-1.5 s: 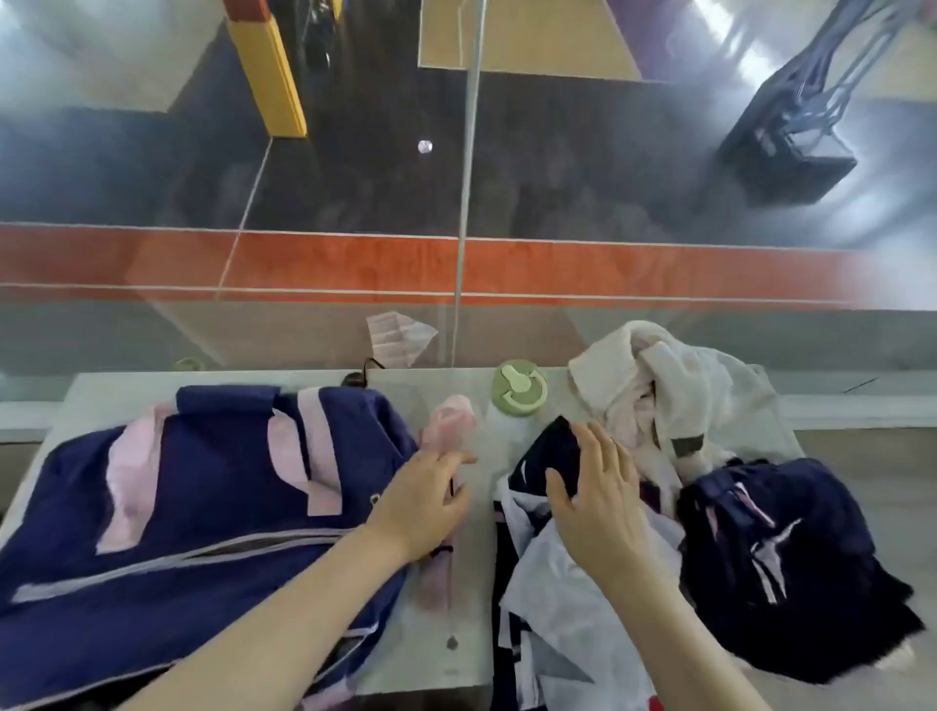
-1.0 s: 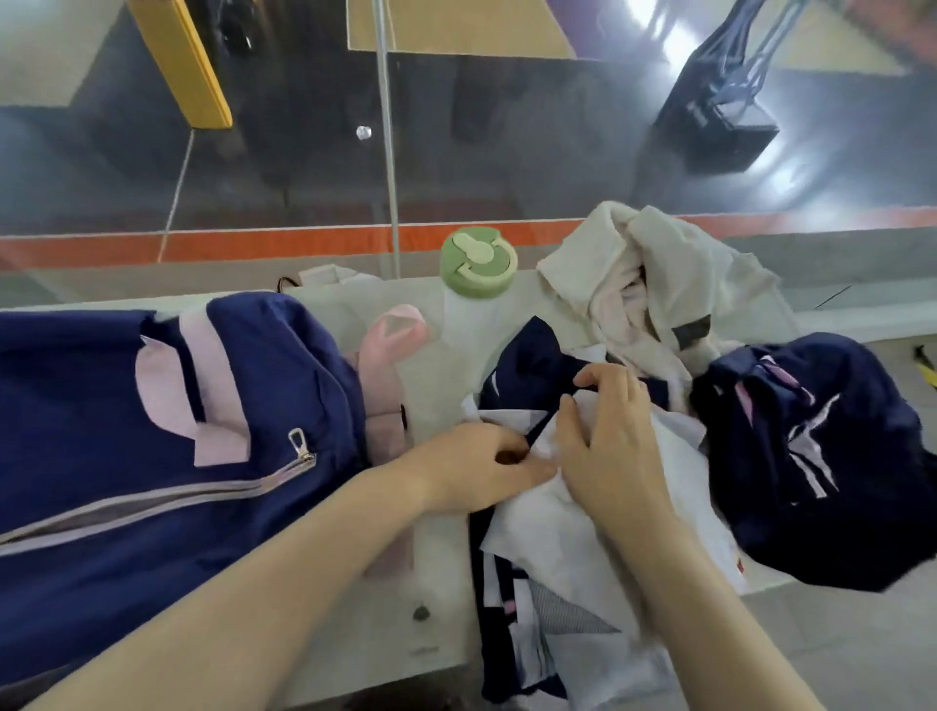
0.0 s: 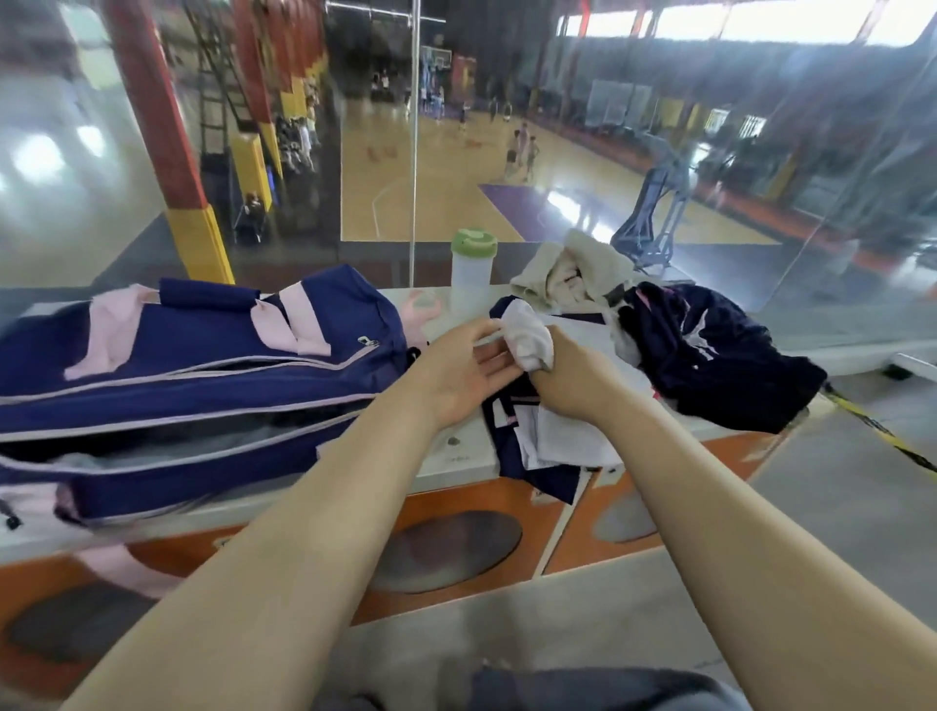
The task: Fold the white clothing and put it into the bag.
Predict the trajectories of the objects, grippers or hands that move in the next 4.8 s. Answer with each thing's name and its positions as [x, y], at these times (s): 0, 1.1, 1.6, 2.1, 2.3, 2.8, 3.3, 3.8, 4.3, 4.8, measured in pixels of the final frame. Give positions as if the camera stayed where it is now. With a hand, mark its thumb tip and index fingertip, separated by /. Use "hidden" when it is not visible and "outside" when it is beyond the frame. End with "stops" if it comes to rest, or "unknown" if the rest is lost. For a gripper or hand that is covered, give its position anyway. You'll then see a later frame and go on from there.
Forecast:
navy duffel bag with pink straps: [198, 396] [229, 392] [269, 402] [253, 414] [260, 412] [285, 410] [273, 415] [280, 387] [273, 382] [296, 356]
white garment with red trim: [564, 359] [436, 335] [377, 278] [366, 310] [386, 306] [348, 294] [377, 319] [408, 287] [260, 367] [213, 387]
left hand: [505, 329]/[518, 327] [181, 417]/[197, 394] [209, 400]/[222, 352] [132, 401]/[156, 394] [135, 368]/[169, 362] [190, 334]/[218, 323] [214, 420]/[206, 395] [134, 240]/[174, 224] [165, 258]/[207, 251] [171, 245]/[219, 232]
right hand: [540, 365]/[536, 363] [467, 288]/[447, 271] [427, 232]/[398, 226] [398, 264]/[384, 247] [435, 254]/[411, 241] [374, 255]/[371, 247] [404, 276]/[393, 267] [440, 245]/[433, 229] [235, 391]/[205, 360] [170, 413]/[158, 408]

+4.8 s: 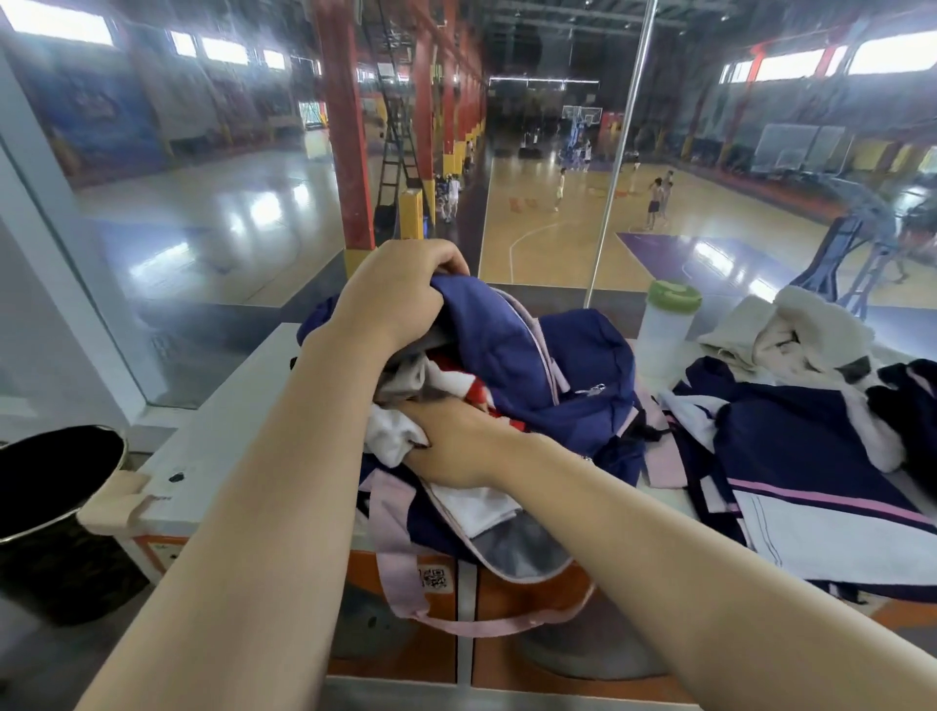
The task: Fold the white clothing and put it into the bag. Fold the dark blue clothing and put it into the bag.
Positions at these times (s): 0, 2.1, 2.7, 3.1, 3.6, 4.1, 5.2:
navy duffel bag with pink straps: [490, 396] [468, 404] [472, 407] [458, 420] [454, 433] [461, 440] [444, 435]
white garment with red trim: [432, 418] [417, 466] [389, 463] [422, 460] stops
navy garment with white band and pink stripe: [813, 476] [813, 476] [813, 476] [813, 476] [813, 476] [806, 464] [789, 467]
left hand: [426, 288]/[463, 278] [402, 287]/[435, 275] [394, 289]/[425, 281] [415, 315]/[446, 306] [470, 371]/[479, 358] [500, 357]/[514, 349] [798, 515]/[791, 458]
right hand: [400, 438]/[388, 431] [346, 422]/[352, 417] [354, 436]/[358, 400] [473, 424]/[458, 414] [686, 445]/[699, 402] [713, 484]/[759, 453] [854, 485]/[906, 491]

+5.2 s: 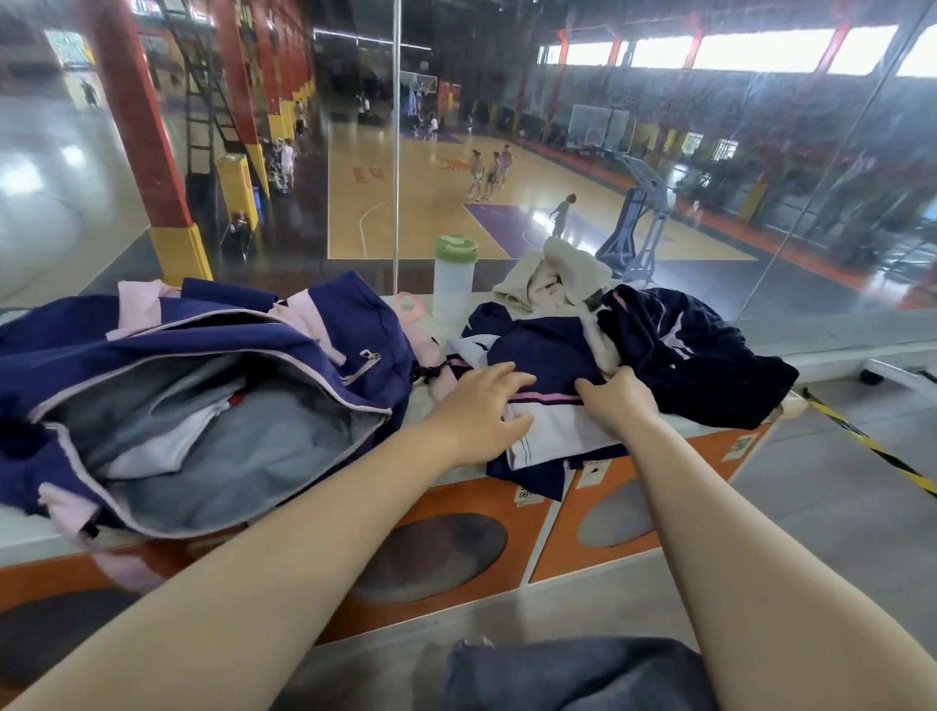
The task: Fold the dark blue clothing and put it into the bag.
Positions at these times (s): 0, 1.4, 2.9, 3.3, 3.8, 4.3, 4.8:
navy duffel bag with pink straps: [205, 403] [205, 403] [224, 392] [237, 390] [224, 387] [221, 384] [265, 372]
navy garment with white band and pink stripe: [549, 381] [538, 343] hidden hidden hidden [313, 348] [200, 364]
left hand: [530, 412]/[530, 370] [515, 371]/[535, 318] [157, 363]/[163, 354] [144, 311]/[164, 301] [184, 418]/[168, 331] [136, 301]/[147, 280] [113, 296]/[154, 277]
right hand: [578, 384]/[614, 383] [534, 311]/[509, 315] unknown

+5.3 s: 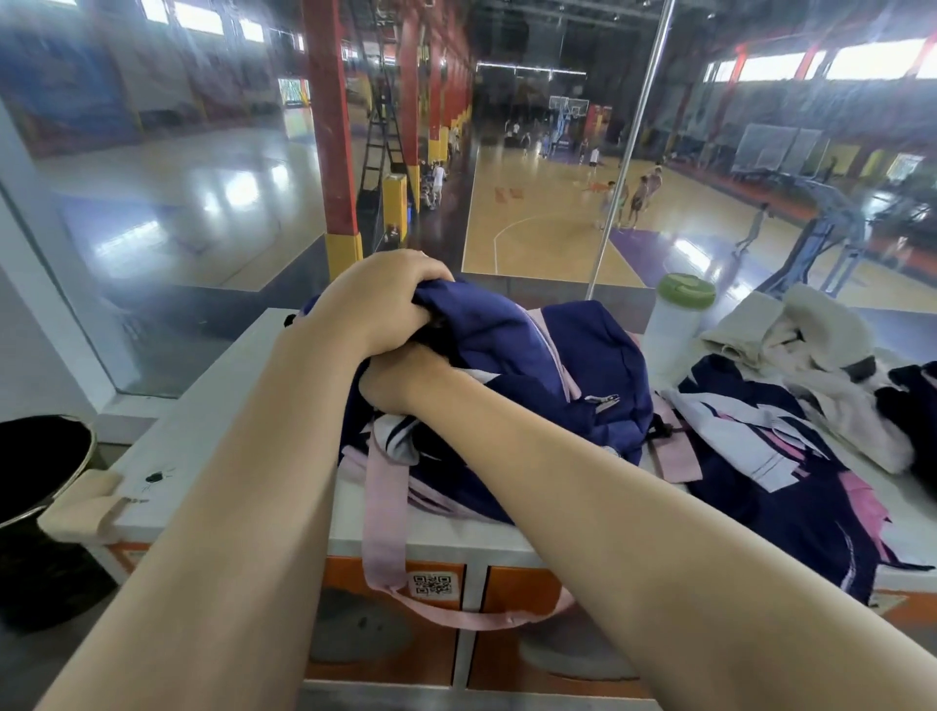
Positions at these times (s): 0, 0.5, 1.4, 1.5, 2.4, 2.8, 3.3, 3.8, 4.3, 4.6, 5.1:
navy duffel bag with pink straps: [498, 388] [489, 392] [492, 385] [486, 386] [481, 389] [475, 385] [478, 395] [476, 398] [468, 402] [468, 404] [432, 390]
navy garment with white band and pink stripe: [425, 447] [415, 437] [446, 389] [449, 385] [456, 398] [441, 408] [441, 408] [430, 416] [430, 430] [469, 438] [469, 438]
navy garment with white and pink panels: [776, 469] [776, 469] [776, 469] [776, 469] [776, 469] [776, 469] [776, 469] [776, 469] [776, 469] [776, 469] [764, 486]
left hand: [421, 301]/[453, 286] [411, 293]/[442, 279] [425, 300]/[445, 298] [418, 294]/[440, 289] [413, 290]/[435, 280] [394, 278]/[418, 271] [391, 274]/[423, 256] [444, 307]/[440, 292] [444, 309]/[454, 282] [511, 352]/[548, 322] [689, 444]/[706, 440]

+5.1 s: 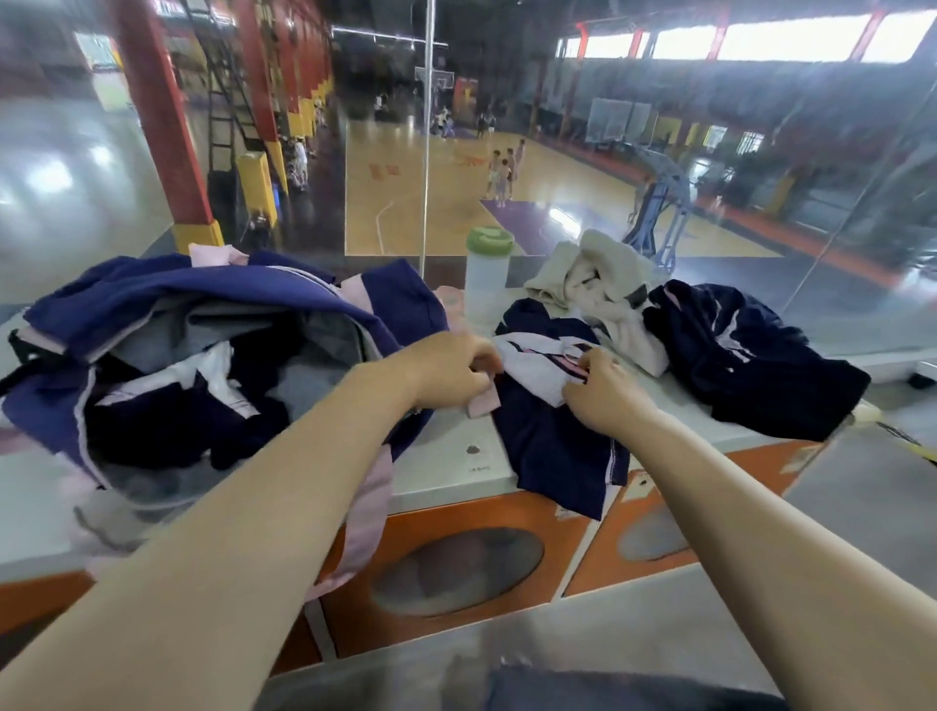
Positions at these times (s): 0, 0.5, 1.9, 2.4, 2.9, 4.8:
navy garment with white and pink panels: [556, 403] [565, 407] [557, 361] [449, 332] [326, 360] hidden
left hand: [480, 376]/[501, 371] [540, 405]/[539, 386] [581, 317]/[585, 281] [447, 261]/[477, 238] [350, 244]/[371, 210] [138, 293]/[156, 273]
right hand: [568, 389]/[580, 371] [580, 382]/[611, 400] unknown

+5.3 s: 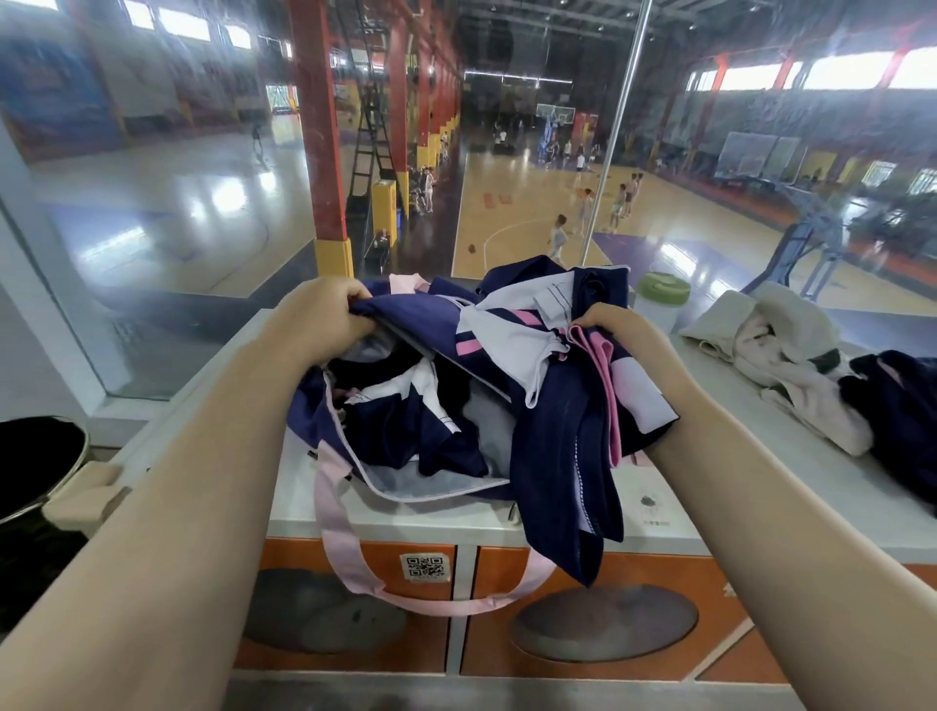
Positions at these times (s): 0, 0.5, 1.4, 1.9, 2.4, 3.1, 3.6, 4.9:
navy duffel bag with pink straps: [425, 388] [425, 381] [476, 372] [468, 367] [464, 372] [474, 380] stops
navy garment with white and pink panels: hidden [552, 395] [466, 396] [418, 433] [420, 431] [472, 430] [417, 466] [427, 456]
left hand: [373, 321]/[371, 316] [373, 288]/[379, 276] [385, 274]/[405, 269] [395, 255]/[419, 253] [384, 266]/[406, 269] [378, 249]/[402, 241] [368, 236]/[398, 216] [375, 249]/[401, 235]

